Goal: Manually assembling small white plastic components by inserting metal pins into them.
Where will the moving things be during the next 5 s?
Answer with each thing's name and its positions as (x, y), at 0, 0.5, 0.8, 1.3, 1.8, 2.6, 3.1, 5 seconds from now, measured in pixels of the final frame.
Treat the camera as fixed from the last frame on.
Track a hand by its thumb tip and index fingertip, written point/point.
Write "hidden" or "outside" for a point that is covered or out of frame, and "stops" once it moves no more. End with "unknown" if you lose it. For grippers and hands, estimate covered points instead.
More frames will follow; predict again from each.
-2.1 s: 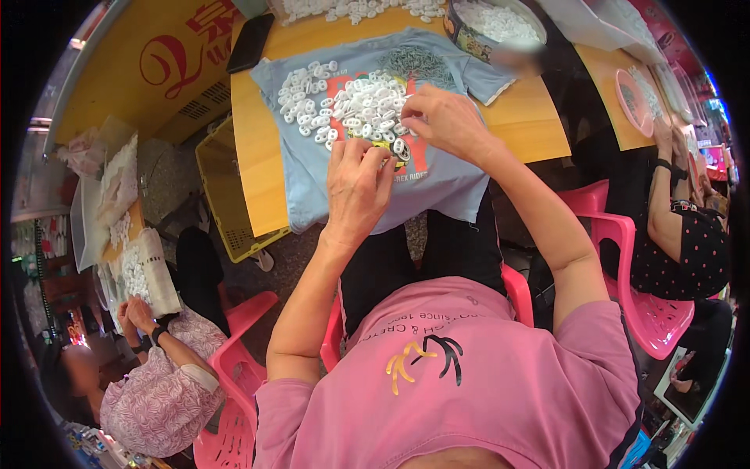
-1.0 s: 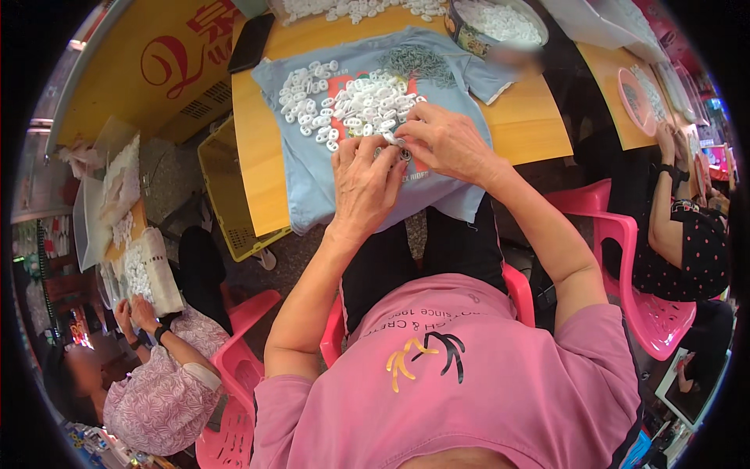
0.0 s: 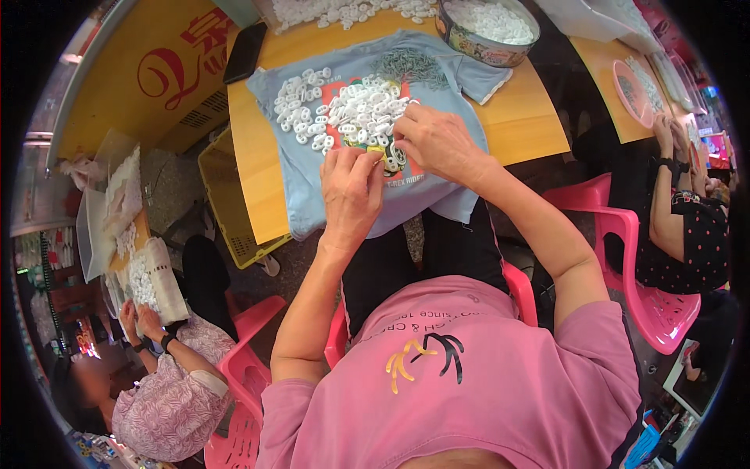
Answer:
white oval plastic piece: hidden hidden (392, 138) (416, 136) (422, 142) (407, 148) (406, 148) (387, 127)
left hand: (379, 165)/(378, 158) (384, 158)/(385, 151) (388, 153)/(385, 148) (410, 145)/(407, 135) (420, 148)/(421, 143) (404, 153)/(405, 147) (403, 154)/(405, 148) (386, 132)/(390, 129)
right hand: (402, 141)/(406, 133) (404, 141)/(410, 134) (405, 130)/(410, 125) (426, 136)/(421, 134) (435, 145)/(427, 125) (430, 86)/(432, 81) (432, 85)/(428, 79) (439, 72)/(432, 70)

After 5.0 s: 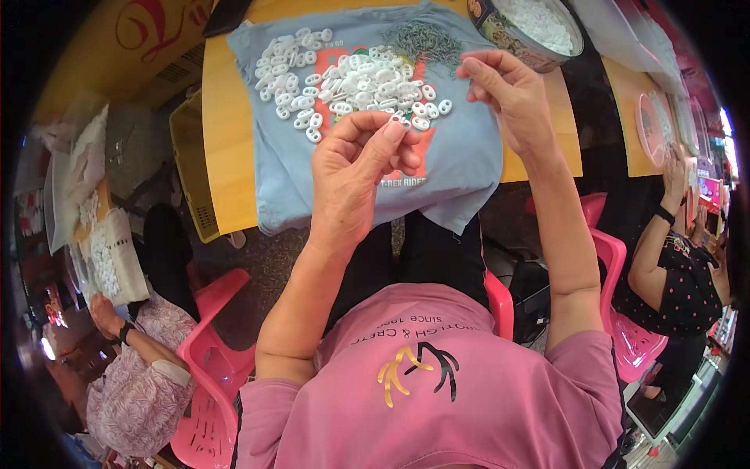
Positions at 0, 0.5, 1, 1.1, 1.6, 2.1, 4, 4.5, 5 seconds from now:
white oval plastic piece: (396, 120) (420, 154) (422, 159) (422, 160) (420, 157) (418, 155) (414, 212) (364, 183) (355, 173)
small metal pin: (462, 61) (429, 136) (430, 148) (430, 151) (432, 155) hidden hidden hidden hidden
left hand: (395, 126)/(399, 122) (423, 157)/(418, 148) (422, 167)/(419, 157) (424, 168)/(419, 159) unknown
right hand: (470, 62)/(460, 56) (453, 124)/(429, 125) (455, 133)/(432, 138) (457, 136)/(432, 143) (457, 142)/(432, 148) (439, 145)/(423, 146) (422, 216)/(429, 213) (396, 168)/(395, 160) (404, 154)/(402, 143)

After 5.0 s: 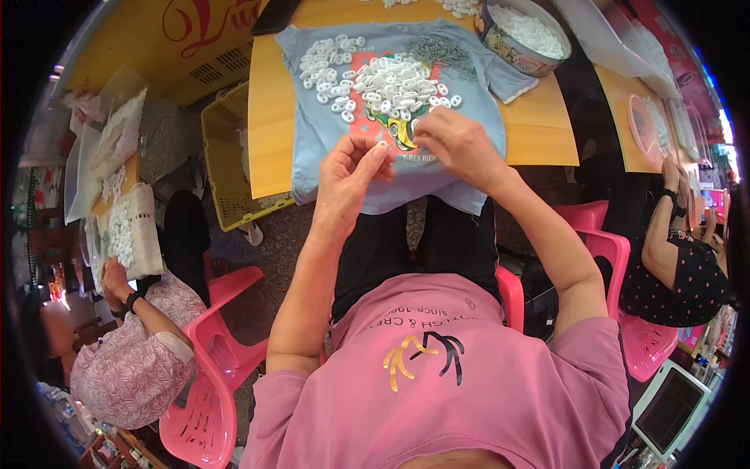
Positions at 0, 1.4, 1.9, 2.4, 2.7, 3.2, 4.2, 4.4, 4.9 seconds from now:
white oval plastic piece: (382, 145) (426, 133) (427, 137) (424, 133) (424, 133) (425, 132) (407, 155) (340, 132) hidden
white oval plastic cover: (416, 124) (437, 121) (439, 119) (437, 125) (435, 125) (430, 126) (407, 154) (340, 131) hidden
left hand: (384, 148)/(384, 150) (427, 137)/(424, 137) (427, 137)/(426, 140) (423, 134)/(423, 137) (423, 134)/(423, 136) (424, 135)/(426, 139) (418, 158)/(431, 148) (349, 132)/(353, 112) (221, 120)/(195, 112)
right hand: (422, 138)/(420, 129) (449, 127)/(435, 113) (456, 123)/(439, 109) (452, 126)/(435, 114) (446, 129)/(436, 115) (442, 134)/(433, 118) (424, 154)/(419, 113) (429, 145)/(421, 114) (451, 112)/(449, 104)

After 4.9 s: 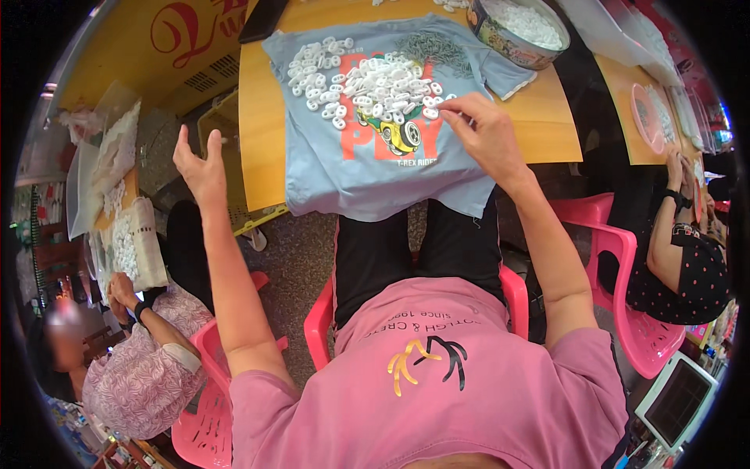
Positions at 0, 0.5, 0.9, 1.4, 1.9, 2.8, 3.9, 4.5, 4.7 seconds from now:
white oval plastic piece: (430, 113) (409, 112) (424, 125) (448, 102) (445, 99) hidden hidden hidden hidden
left hand: (211, 134)/(185, 127) (385, 143)/(384, 124) (406, 139)/(407, 125) (392, 149)/(395, 135) (394, 150)/(397, 136) (395, 151)/(398, 140) (416, 134)/(417, 130) (419, 139)/(420, 135) (421, 138)/(422, 134)
right hand: (446, 112)/(443, 103) (418, 118)/(419, 106) (430, 132)/(434, 119) (452, 109)/(453, 100) (456, 109)/(453, 96) (439, 87)/(442, 84) (430, 133)/(426, 135) (440, 69)/(446, 66) (438, 66)/(444, 64)

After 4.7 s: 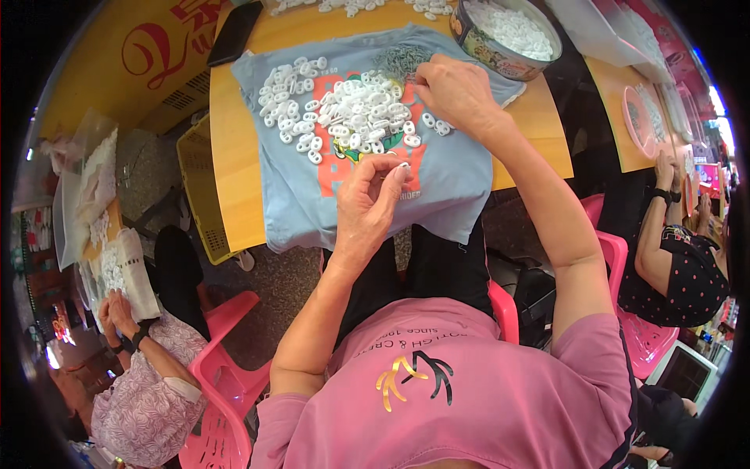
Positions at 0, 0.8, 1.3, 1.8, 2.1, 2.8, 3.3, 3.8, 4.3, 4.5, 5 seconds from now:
white oval plastic piece: (404, 166) (398, 157) (406, 175) (407, 188) (411, 177) (414, 196) (398, 198) (398, 191) (356, 180) (352, 179) (351, 177)
small metal pin: hidden (413, 141) (413, 170) (414, 174) (415, 175) hidden hidden hidden hidden hidden hidden
left hand: (403, 170)/(404, 164) (394, 160)/(399, 158) (404, 180)/(405, 177) (412, 196)/(406, 194) (407, 178)/(406, 181) (415, 203)/(412, 200) (398, 200)/(396, 202) (399, 193)/(397, 195) (354, 186)/(356, 185) (350, 185)/(352, 184) (349, 182)/(351, 181)
right hand: (420, 83)/(427, 80) (431, 131)/(417, 122) (424, 164)/(413, 166) (418, 182)/(415, 183) (425, 169)/(417, 172) (422, 190)/(430, 190) (411, 192)/(419, 189) (404, 182)/(409, 184) (416, 127)/(423, 118) (419, 126)/(426, 117) (389, 180)/(392, 168)

